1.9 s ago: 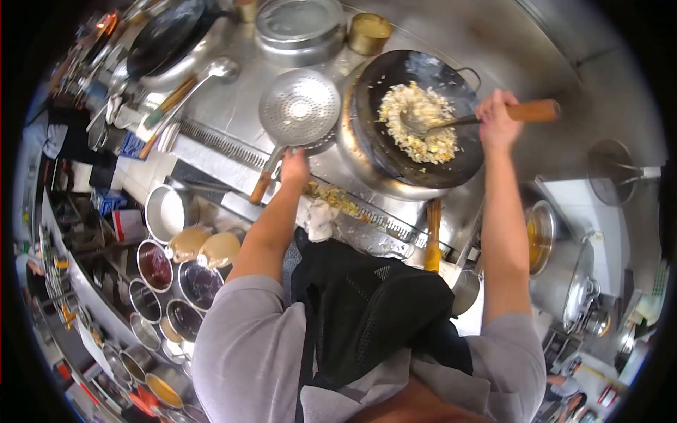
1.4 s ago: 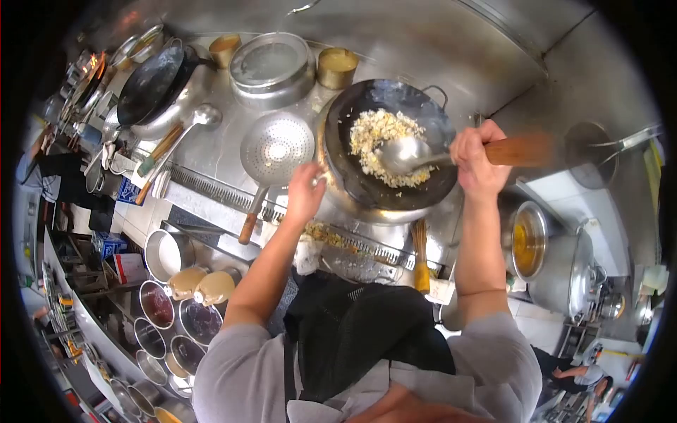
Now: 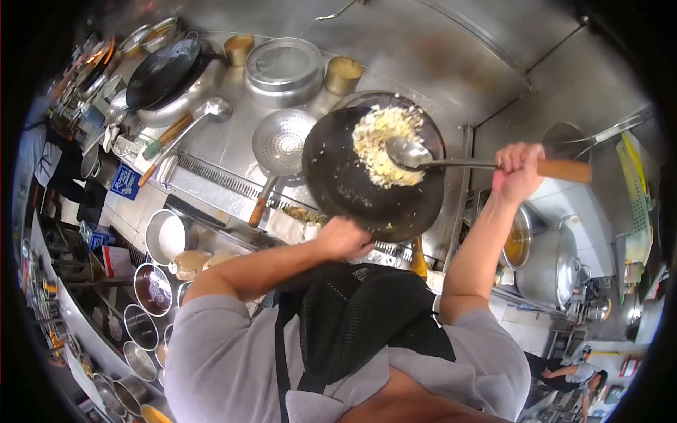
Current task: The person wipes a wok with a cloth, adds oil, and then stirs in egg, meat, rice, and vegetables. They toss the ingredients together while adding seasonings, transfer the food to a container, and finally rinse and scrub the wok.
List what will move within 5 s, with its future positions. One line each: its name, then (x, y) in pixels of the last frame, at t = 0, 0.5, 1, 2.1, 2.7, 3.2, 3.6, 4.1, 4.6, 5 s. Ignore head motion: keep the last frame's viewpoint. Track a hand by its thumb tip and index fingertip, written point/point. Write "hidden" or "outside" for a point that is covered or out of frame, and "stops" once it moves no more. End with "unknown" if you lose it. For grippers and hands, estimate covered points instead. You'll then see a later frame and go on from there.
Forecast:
black wok: (371, 172) (383, 160) (388, 152) (393, 152) (406, 140) (406, 140) (406, 140) (385, 155) (387, 148) (397, 152)
steel ladle with wooden handle: (481, 164) (475, 156) (434, 152) (475, 126) (449, 115) (437, 118) (453, 143) (473, 161) (437, 142) (454, 152)
left hand: (372, 239)/(362, 235) (385, 215)/(372, 214) (382, 212)/(370, 212) (379, 214)/(370, 213) (284, 256)/(285, 248) (251, 236)/(253, 233) (361, 197)/(364, 192) (390, 210)/(376, 210) (385, 201)/(372, 202) (386, 211)/(378, 209)
right hand: (526, 139)/(518, 154) (512, 123)/(510, 136) (467, 120)/(468, 127) (511, 74)/(513, 85) (455, 79)/(457, 87) (436, 84)/(439, 94) (453, 107)/(457, 120) (517, 131)/(513, 142) (478, 105)/(480, 117) (488, 109)/(489, 118)

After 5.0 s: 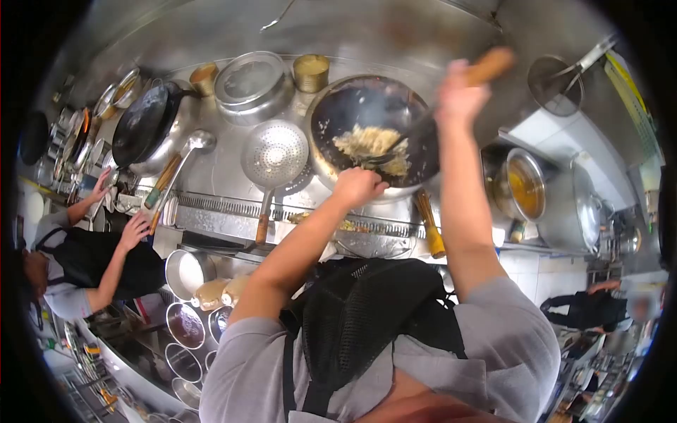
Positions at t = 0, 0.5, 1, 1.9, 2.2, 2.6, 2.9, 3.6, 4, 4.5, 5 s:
black wok: (374, 135) (377, 133) (367, 147) (373, 130) (373, 130) (373, 130) (374, 129) (361, 171) (364, 168) (368, 157) (371, 135)
steel ladle with wooden handle: (428, 119) (407, 120) (424, 102) (425, 101) (413, 101) (398, 97) (424, 122) (466, 121) (447, 98) (455, 105) (425, 111)
left hand: (380, 197)/(372, 197) (380, 201)/(370, 205) (373, 224)/(362, 227) (399, 266)/(438, 255) (456, 356)/(493, 348) (390, 176)/(387, 173) (375, 177)/(369, 175) (370, 239)/(358, 235) (375, 236)/(366, 235) (378, 213)/(364, 214) (381, 201)/(373, 200)
right hand: (451, 64)/(455, 73) (432, 69)/(432, 80) (449, 54)/(449, 65) (430, 61)/(434, 70) (405, 62)/(411, 73) (405, 67)/(408, 76) (428, 81)/(436, 91) (495, 74)/(492, 90) (470, 47)/(473, 60) (480, 45)/(476, 62) (435, 62)/(438, 76)

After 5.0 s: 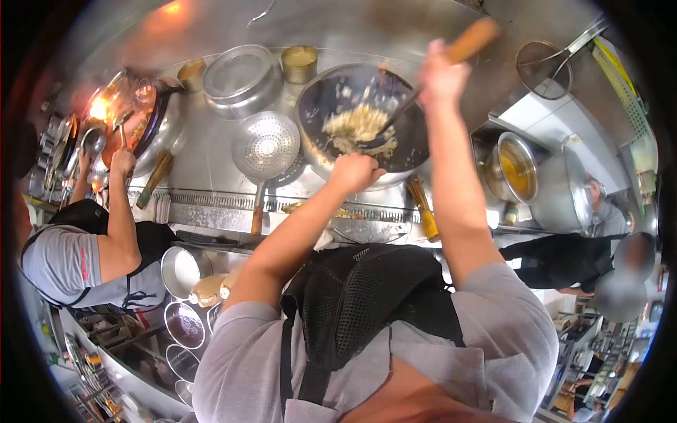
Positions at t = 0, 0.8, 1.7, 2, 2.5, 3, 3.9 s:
black wok: (364, 121) (365, 108) (375, 100) (376, 107) (373, 131) (393, 168) (373, 140)
steel ladle with wooden handle: (418, 93) (435, 80) (382, 91) (400, 101) (415, 96) (439, 69) (440, 81)
left hand: (377, 184)/(368, 184) (384, 172)/(385, 161) (352, 161)/(374, 156) (367, 164)/(357, 166) (382, 198)/(372, 202) (426, 220)/(414, 223) (415, 207)/(402, 210)
right hand: (427, 46)/(430, 59) (453, 27)/(456, 37) (378, 68)/(387, 79) (421, 69)/(427, 81) (453, 55)/(457, 64) (487, 33)/(490, 46) (472, 32)/(475, 47)

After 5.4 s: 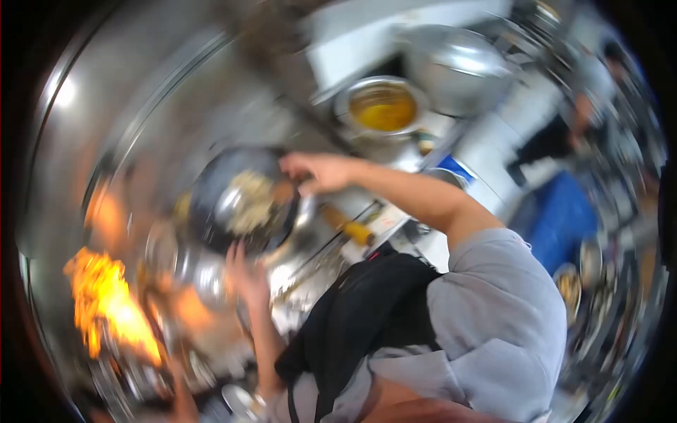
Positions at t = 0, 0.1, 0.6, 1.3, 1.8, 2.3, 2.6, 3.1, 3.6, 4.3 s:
steel ladle with wooden handle: (264, 197) (291, 214) stops
small steel bowl for chopped greens: hidden hidden outside outside outside (504, 329) (234, 271) (235, 218) (505, 325) hidden
left hand: (261, 263)/(244, 244) (275, 275)/(260, 257) (388, 209)/(399, 196) (532, 338)/(539, 332) (506, 337)/(509, 328) (495, 343)/(496, 327) (265, 281)/(242, 266) (224, 239)/(218, 224) (498, 318)/(511, 305) (397, 283)/(389, 272)
right hand: (305, 196)/(288, 171) (395, 215)/(382, 200) (469, 382)/(469, 382) outside outside (513, 355)/(516, 346) (489, 313)/(496, 288) (482, 326)/(484, 314) (480, 389)/(485, 384) (492, 365)/(491, 361)

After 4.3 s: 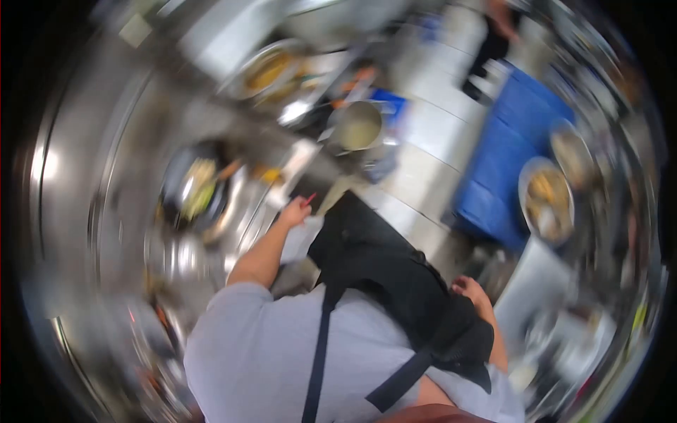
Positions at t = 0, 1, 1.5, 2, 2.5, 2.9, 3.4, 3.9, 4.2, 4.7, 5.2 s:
black wok: (196, 185) (196, 185) (196, 185) (194, 189) (192, 198) (196, 207) (186, 202) (179, 201) stops
steel ladle with wooden handle: (214, 179) (196, 191) (203, 161) (206, 192) (203, 187) (197, 191) (197, 182) (155, 207) (148, 215) (148, 254) (147, 195)
white cloth: hidden (207, 282) (214, 250) (201, 225) (204, 224) (222, 244) (194, 230) (208, 288) (239, 326) (235, 335) (210, 307)
left hand: (310, 211)/(304, 205) (188, 280)/(190, 278) (194, 253)/(201, 246) (191, 218)/(197, 217) (194, 222)/(196, 220) (203, 237)/(205, 234) (190, 228)/(195, 226) (186, 288)/(193, 285) (200, 322)/(210, 321) (200, 330)/(203, 332) (187, 309)/(192, 304)
right hand: (454, 286)/(452, 282) (202, 183)/(209, 190) (227, 141)/(209, 146) (227, 182)/(209, 179) (222, 166)/(203, 168) (217, 174)/(197, 176) (226, 185)/(207, 179) (161, 204)/(154, 206) (158, 219)/(148, 215) (141, 253)/(142, 253) (160, 202)/(150, 199)

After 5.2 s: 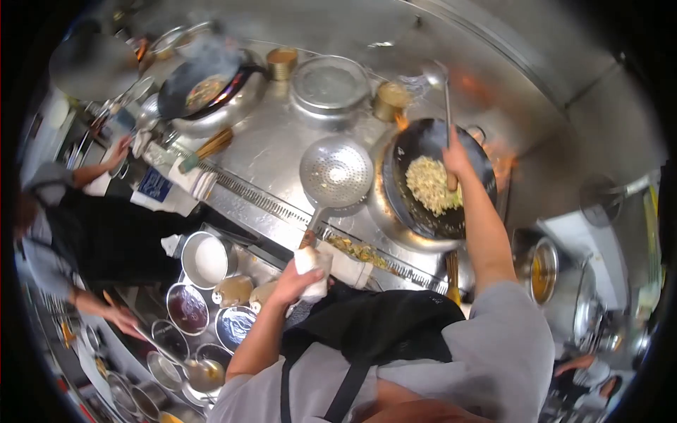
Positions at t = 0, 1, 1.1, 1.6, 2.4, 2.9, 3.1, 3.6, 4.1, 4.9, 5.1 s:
black wok: (440, 178) (447, 232) (456, 206) (450, 205) (444, 196) (448, 184) (448, 184) (448, 184) (447, 185) (444, 181) (445, 190)
steel ladle with wooden handle: (450, 116) (503, 266) (494, 282) (485, 279) (519, 226) (481, 211) (484, 218) (493, 239) (488, 214) (461, 242) (495, 244)
white cloth: (312, 271) (419, 296) (441, 253) (431, 250) (422, 250) (438, 272) (446, 283) (467, 314) (419, 233) (419, 227) (425, 238)
left hand: (322, 272)/(319, 256) (428, 275)/(431, 277) (445, 240)/(447, 245) (434, 244)/(435, 248) (429, 241)/(429, 242) (532, 359)/(547, 333) (543, 374)/(559, 350) (463, 329)/(469, 300) (419, 216)/(421, 226) (427, 216)/(426, 223) (428, 230)/(429, 235)
right hand: (445, 148)/(451, 129) (518, 311)/(517, 286) (512, 324)/(512, 297) (499, 321)/(503, 297) (510, 279)/(516, 254) (478, 254)/(475, 237) (476, 247)/(473, 230) (491, 277)/(488, 258) (484, 249)/(490, 226) (474, 288)/(477, 259) (501, 295)/(502, 264)

